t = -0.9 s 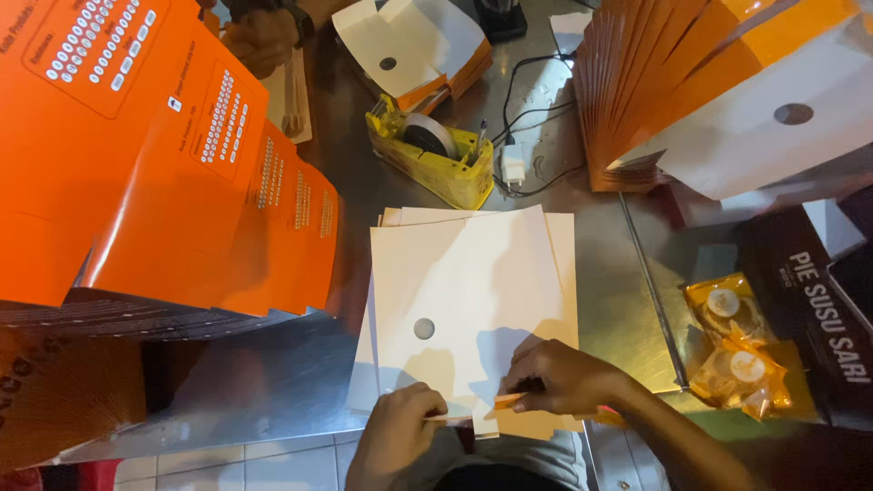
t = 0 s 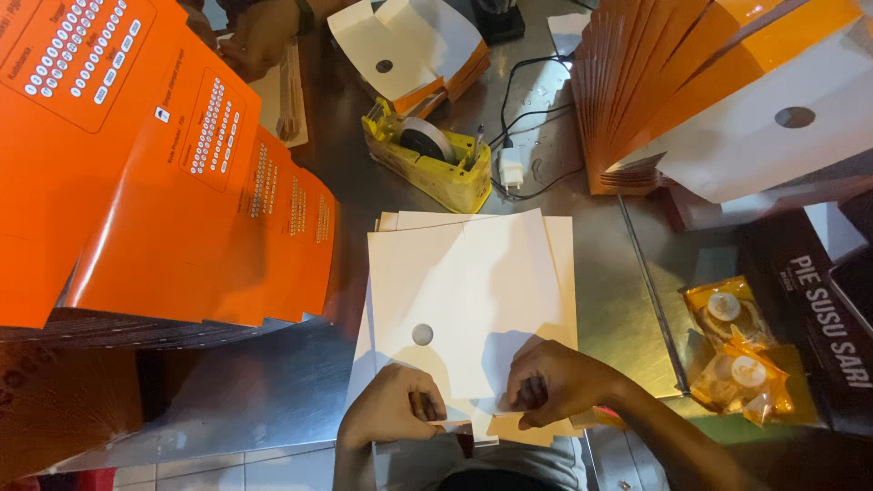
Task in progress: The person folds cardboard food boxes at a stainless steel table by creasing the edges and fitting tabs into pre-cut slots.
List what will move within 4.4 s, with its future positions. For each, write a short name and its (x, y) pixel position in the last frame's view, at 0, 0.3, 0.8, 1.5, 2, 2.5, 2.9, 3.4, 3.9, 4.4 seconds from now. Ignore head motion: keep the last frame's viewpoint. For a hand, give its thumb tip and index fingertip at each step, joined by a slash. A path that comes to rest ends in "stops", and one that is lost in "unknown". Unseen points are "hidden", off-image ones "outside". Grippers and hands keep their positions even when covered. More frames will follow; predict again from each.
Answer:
white cardboard box blank with round hole: (464, 321) (465, 321) (465, 322) (464, 323) (466, 321) (467, 321) (468, 322) (483, 357) (488, 362) (578, 299)
left hand: (436, 437)/(442, 425) (436, 440)/(442, 427) (435, 439)/(442, 428) (443, 441)/(441, 429) (435, 441)/(440, 429) (437, 443)/(441, 430) (439, 438)/(442, 429) outside/(412, 486) outside (387, 369)/(345, 324)
right hand: (520, 437)/(514, 414) (522, 439)/(514, 416) (521, 442)/(514, 418) (520, 443)/(511, 416) (521, 441)/(513, 415) (525, 441)/(513, 416) (523, 438)/(513, 414) (562, 279)/(588, 265) (565, 324)/(559, 295) (692, 324)/(745, 261)

